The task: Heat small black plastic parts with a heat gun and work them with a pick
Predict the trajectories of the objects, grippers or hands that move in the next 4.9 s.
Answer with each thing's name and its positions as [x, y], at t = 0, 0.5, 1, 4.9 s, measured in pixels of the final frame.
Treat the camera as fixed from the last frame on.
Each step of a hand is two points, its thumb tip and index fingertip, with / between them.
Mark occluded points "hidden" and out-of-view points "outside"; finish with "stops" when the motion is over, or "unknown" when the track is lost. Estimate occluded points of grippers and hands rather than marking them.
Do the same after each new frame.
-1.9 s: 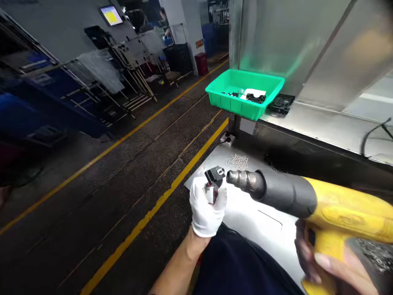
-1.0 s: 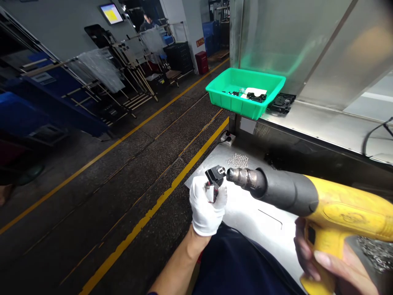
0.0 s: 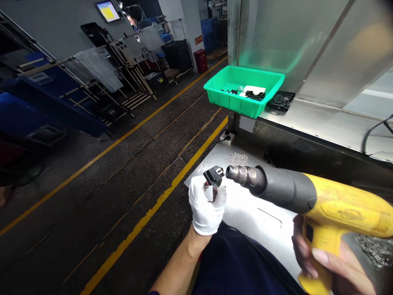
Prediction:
small black plastic part: [214, 175] [215, 175] [214, 176] [220, 183]
red-handled pliers: [214, 191] [215, 191] [214, 191] [209, 182]
left hand: [221, 186]/[211, 184] [222, 186]/[211, 183] [222, 187]/[211, 184] [210, 180]/[213, 182]
right hand: [317, 247]/[300, 229] [317, 249]/[299, 226] [317, 248]/[299, 227] [320, 254]/[310, 246]

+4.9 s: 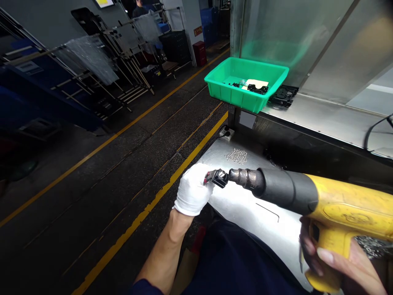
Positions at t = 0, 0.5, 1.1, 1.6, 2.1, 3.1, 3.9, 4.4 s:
yellow heat gun: [321, 202] [321, 202] [320, 202] [321, 202] [321, 202] [241, 170] [228, 163] [230, 159]
small black plastic part: [220, 178] [220, 178] [221, 178] [221, 178] [221, 178] [178, 170] [176, 161] [172, 162]
red-handled pliers: [209, 177] [209, 177] [209, 177] [210, 177] [209, 178] [169, 172] [167, 162] [164, 165]
left hand: [210, 175]/[213, 177] [210, 176]/[213, 178] [209, 177]/[213, 179] [210, 177]/[213, 178] [210, 178]/[213, 179] [171, 171]/[171, 173] [166, 163]/[168, 162] [169, 163]/[168, 166]
right hand: [320, 248]/[309, 240] [320, 248]/[311, 245] [320, 248]/[310, 241] [320, 249]/[306, 232] [319, 251]/[307, 230] [234, 201]/[237, 195] [220, 190]/[224, 188] [219, 178]/[225, 178]

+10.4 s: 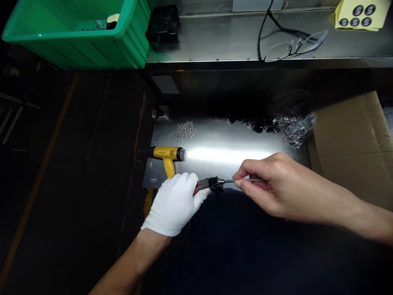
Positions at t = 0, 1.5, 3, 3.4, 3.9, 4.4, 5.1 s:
small black plastic part: [216, 185] [221, 201] [173, 209] [161, 207] [170, 198] [184, 169] [276, 163]
red-handled pliers: [200, 186] [208, 197] [166, 218] [156, 216] [164, 207] [184, 182] [257, 181]
thin L-shaped metal pick: [239, 181] [244, 190] hidden [200, 137] [199, 136] [222, 159] [224, 160]
left hand: [202, 186]/[193, 190] [216, 198]/[207, 200] [173, 209]/[174, 219] [159, 207]/[164, 213] [167, 201]/[172, 205] [194, 177]/[193, 191] [269, 192]/[253, 196]
right hand: [244, 183]/[240, 189] [244, 197]/[248, 200] unknown

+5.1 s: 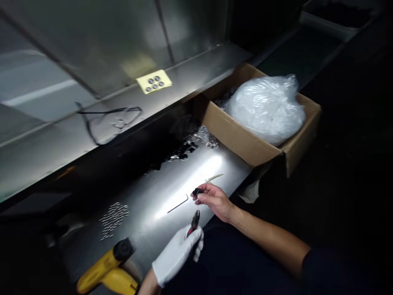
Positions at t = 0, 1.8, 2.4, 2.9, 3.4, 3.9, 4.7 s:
small black plastic part: [198, 193] [175, 212] [160, 250] [168, 252] [168, 258] [165, 256] outside
red-handled pliers: [193, 225] hidden [162, 273] [165, 278] [164, 287] [168, 282] outside
right hand: [197, 197]/[195, 193] [172, 220]/[169, 212] [167, 251]/[151, 255] [171, 257]/[157, 263] [172, 261]/[158, 267] [179, 247]/[167, 233] [182, 243]/[179, 236]

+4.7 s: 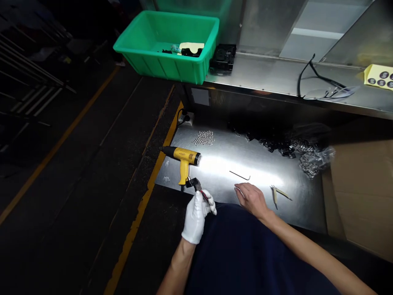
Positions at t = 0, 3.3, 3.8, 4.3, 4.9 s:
yellow heat gun: [184, 156] hidden hidden hidden [259, 174]
small black plastic part: [194, 182] [177, 208] stops
red-handled pliers: [203, 195] [166, 224] [162, 225] stops
left hand: [198, 191]/[210, 199] [185, 219]/[182, 232] [183, 219]/[169, 236] stops

